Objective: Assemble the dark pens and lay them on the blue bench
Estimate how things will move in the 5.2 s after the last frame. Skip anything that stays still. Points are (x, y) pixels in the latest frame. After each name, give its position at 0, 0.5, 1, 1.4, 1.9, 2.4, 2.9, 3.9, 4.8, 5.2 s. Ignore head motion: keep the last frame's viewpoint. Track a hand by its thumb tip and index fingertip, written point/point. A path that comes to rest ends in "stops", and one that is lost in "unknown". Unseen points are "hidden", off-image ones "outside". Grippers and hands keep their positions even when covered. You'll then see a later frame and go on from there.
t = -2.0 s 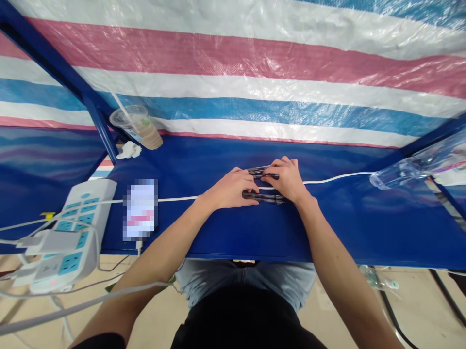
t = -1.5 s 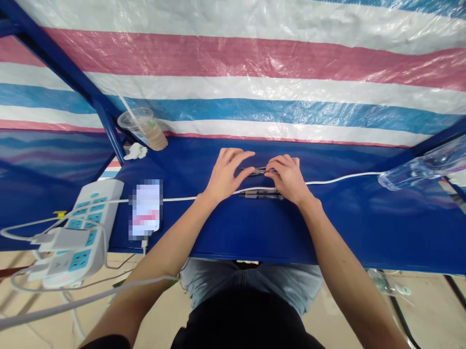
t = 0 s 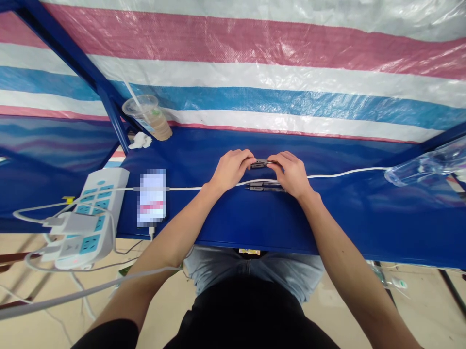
left hand: (255, 158)/(252, 165) (258, 162)/(255, 164) (257, 161)/(256, 164) (258, 161)/(257, 164) (262, 165)/(260, 161) (260, 162)/(257, 165) (263, 166)/(257, 164) stops

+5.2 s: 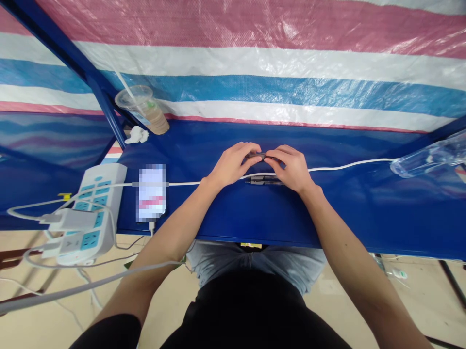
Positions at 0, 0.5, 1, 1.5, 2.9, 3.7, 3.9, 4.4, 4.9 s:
dark pen: hidden hidden (267, 152) (266, 154) (268, 153) (268, 155) (268, 155) (272, 146) (276, 146)
left hand: (262, 159)/(259, 156) (262, 160)/(261, 157) (254, 150)/(254, 153) (260, 155)/(257, 161) (257, 151)/(255, 158) (257, 154)/(257, 161) (257, 156)/(257, 161) (253, 146)/(253, 149) (255, 146)/(253, 150)
right hand: (266, 158)/(263, 159) (266, 158)/(262, 159) (273, 151)/(269, 153) (264, 157)/(262, 158) (270, 155)/(271, 157) (268, 158)/(270, 159) (268, 157)/(268, 160) (293, 138)/(281, 138) (314, 125)/(289, 146)

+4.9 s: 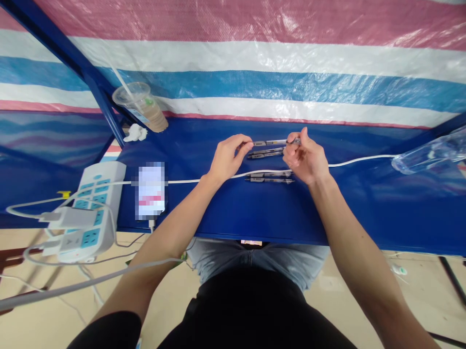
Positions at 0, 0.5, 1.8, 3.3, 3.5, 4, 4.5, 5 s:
dark pen: (275, 142) (277, 140) (270, 152) (270, 152) hidden hidden hidden hidden
dark pen: (269, 180) (269, 180) (267, 179) (288, 156) (280, 153) (267, 153) stops
left hand: (254, 143)/(253, 147) (252, 142)/(251, 144) (255, 158)/(264, 154) (255, 145)/(260, 128) (261, 155)/(268, 142) (260, 152)/(259, 151) (260, 151)/(257, 152) (257, 149)/(249, 157)
right hand: (314, 121)/(288, 142) (322, 118)/(286, 137) (258, 184)/(266, 177) (286, 142)/(282, 149) (276, 148)/(275, 149) (266, 156)/(263, 154) stops

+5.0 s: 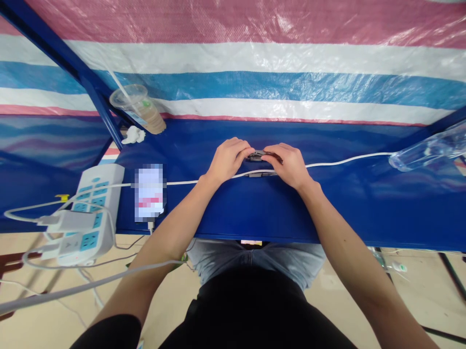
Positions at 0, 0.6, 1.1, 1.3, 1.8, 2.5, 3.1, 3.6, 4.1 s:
left hand: (254, 149)/(247, 158) (256, 150)/(251, 153) (254, 145)/(246, 160) (257, 151)/(252, 145) (256, 151)/(252, 148) (257, 154)/(252, 152) (257, 153)/(253, 149) stops

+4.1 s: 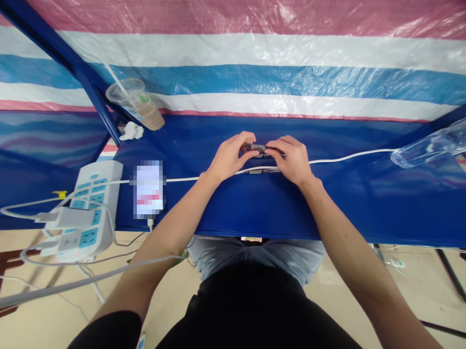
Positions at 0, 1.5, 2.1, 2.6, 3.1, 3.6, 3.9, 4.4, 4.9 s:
left hand: (259, 152)/(256, 144) (260, 151)/(257, 151) (261, 153)/(259, 146) (261, 152)/(256, 152) (258, 148)/(255, 153) (262, 156)/(260, 149) (261, 152)/(257, 154) (258, 148)/(254, 155) (250, 139)/(249, 144)
right hand: (267, 149)/(264, 151) (266, 151)/(262, 152) (265, 151)/(262, 152) (265, 151)/(262, 152) (264, 152)/(261, 153) (265, 151)/(261, 152) (264, 152)/(261, 153) (264, 151)/(260, 151) (277, 140)/(274, 143)

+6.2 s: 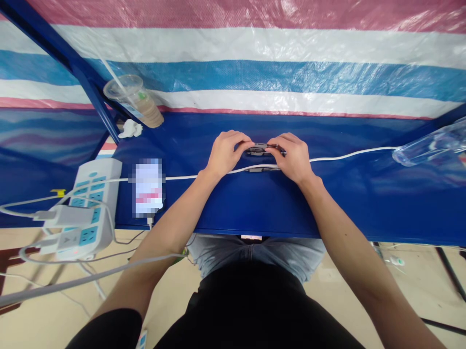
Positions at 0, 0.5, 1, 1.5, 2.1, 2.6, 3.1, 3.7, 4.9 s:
dark pen: (265, 145) (266, 145) (266, 145) (266, 146) (265, 147) (267, 147) (270, 145) (275, 134) (271, 141)
left hand: (256, 142)/(251, 147) (253, 138)/(252, 143) (255, 144)/(252, 147) (255, 141)/(252, 149) (255, 144)/(251, 148) (255, 143)/(250, 155) (254, 141)/(250, 152) (248, 133)/(247, 145) (252, 141)/(249, 143)
right hand: (268, 147)/(266, 149) (269, 147)/(269, 148) (270, 146)/(267, 148) (269, 148)/(270, 149) (269, 147)/(267, 151) (269, 148)/(270, 150) (266, 147)/(271, 148) (317, 111)/(280, 132) (275, 145)/(276, 144)

